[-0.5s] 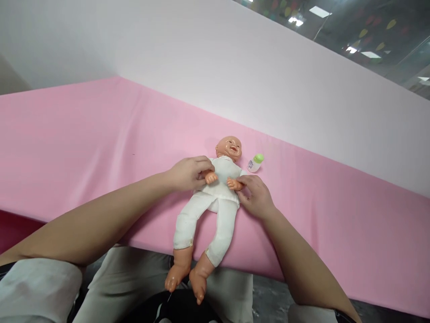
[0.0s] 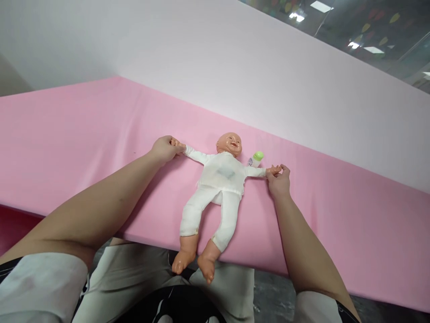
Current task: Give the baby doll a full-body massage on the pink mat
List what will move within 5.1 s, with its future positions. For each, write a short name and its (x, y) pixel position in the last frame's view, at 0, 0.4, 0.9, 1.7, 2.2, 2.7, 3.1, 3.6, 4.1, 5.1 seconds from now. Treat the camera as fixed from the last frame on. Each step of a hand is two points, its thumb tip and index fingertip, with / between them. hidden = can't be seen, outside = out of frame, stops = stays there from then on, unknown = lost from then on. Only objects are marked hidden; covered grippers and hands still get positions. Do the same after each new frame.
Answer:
left hand: (186, 150)/(178, 147) (187, 156)/(185, 142) (209, 210)/(230, 192) (215, 177)/(220, 168) (218, 220)/(224, 219) (214, 181)/(218, 180) (219, 189)/(218, 189) (221, 212)/(223, 212) (212, 176)/(216, 175) (214, 187)/(214, 186)
right hand: (266, 172)/(280, 165) (266, 173)/(278, 167) (268, 171)/(281, 166) (240, 174)/(237, 164) (267, 168)/(272, 165) (248, 171)/(252, 165) (251, 169)/(254, 164) (267, 167)/(273, 165) (241, 175)/(239, 165) (262, 167)/(272, 157)

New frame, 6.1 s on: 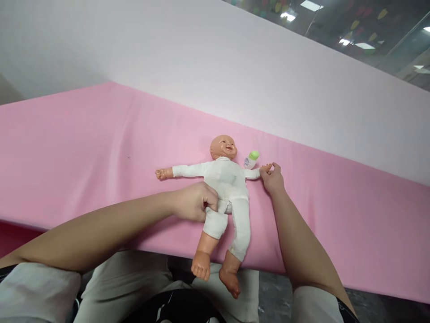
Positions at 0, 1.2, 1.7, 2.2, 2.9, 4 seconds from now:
left hand: (214, 218)/(210, 218) (212, 217)/(206, 218) (207, 184)/(204, 185) (209, 184)/(205, 185) (210, 192)/(207, 195) (214, 227)/(216, 228)
right hand: (261, 169)/(273, 163) (263, 169)/(272, 167) (261, 168)/(264, 159) (239, 179)/(237, 171) (251, 171)/(251, 163) (256, 184)/(262, 169)

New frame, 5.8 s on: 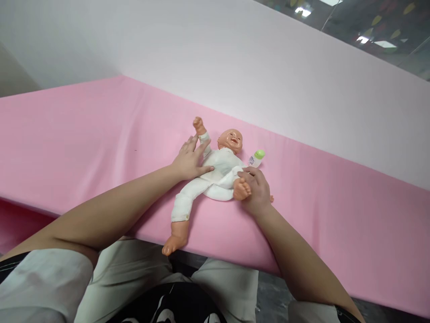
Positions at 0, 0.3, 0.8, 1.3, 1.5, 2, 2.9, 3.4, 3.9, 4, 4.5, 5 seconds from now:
left hand: (213, 169)/(208, 141) (212, 170)/(222, 164) (209, 170)/(214, 145) (200, 151)/(191, 131) (210, 163)/(211, 141) (216, 171)/(220, 156) (213, 170)/(215, 166) (215, 169)/(219, 158) (193, 145)/(188, 135) (197, 148)/(192, 136) (218, 173)/(223, 156) (195, 144)/(192, 139)
right hand: (239, 184)/(235, 172) (222, 201)/(228, 172) (211, 217)/(215, 198) (194, 276)/(204, 246) (204, 252)/(208, 225) (219, 205)/(223, 185) (218, 216)/(221, 193) (218, 207)/(223, 185) (197, 266)/(204, 234) (200, 263)/(203, 229) (221, 192)/(224, 174) (201, 277)/(207, 237)

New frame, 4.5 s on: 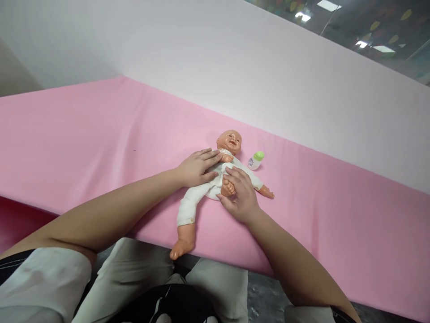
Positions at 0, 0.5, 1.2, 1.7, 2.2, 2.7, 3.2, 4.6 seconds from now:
left hand: (216, 174)/(221, 157) (194, 145)/(191, 140) (216, 175)/(223, 154) (208, 158)/(204, 137) (195, 145)/(194, 137) (213, 170)/(218, 152) (188, 139)/(186, 142) (182, 138)/(173, 130)
right hand: (219, 193)/(222, 175) (198, 278)/(205, 237) (218, 196)/(223, 179) (202, 252)/(210, 223) (203, 261)/(208, 232) (228, 190)/(234, 176) (201, 268)/(221, 236) (195, 268)/(212, 237)

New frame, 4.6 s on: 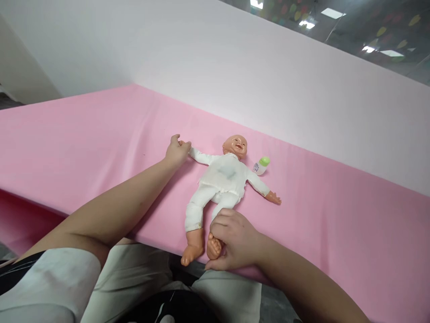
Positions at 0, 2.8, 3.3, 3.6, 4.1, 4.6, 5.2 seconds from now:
baby doll with white cloth body: (224, 180) (220, 176) (220, 176) (224, 175) (228, 173) (233, 173) (234, 173)
right hand: (202, 276)/(218, 245) (230, 198)/(244, 173) (230, 196)/(243, 171) (234, 193)/(246, 168) (237, 189)/(238, 181) (227, 196)/(243, 175) (241, 200)/(245, 172)

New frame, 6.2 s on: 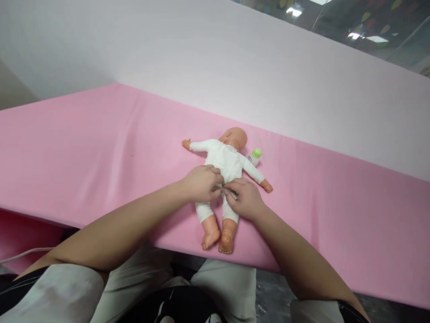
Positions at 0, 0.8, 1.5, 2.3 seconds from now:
baby doll with white cloth body: (223, 171) (222, 174) (220, 182) (221, 182)
left hand: (220, 190)/(218, 189) (220, 179)/(221, 181) (220, 184)/(219, 184) (221, 184)/(231, 169)
right hand: (226, 192)/(221, 189) (229, 185)/(227, 183) (230, 185)/(229, 186) (228, 185)/(228, 169)

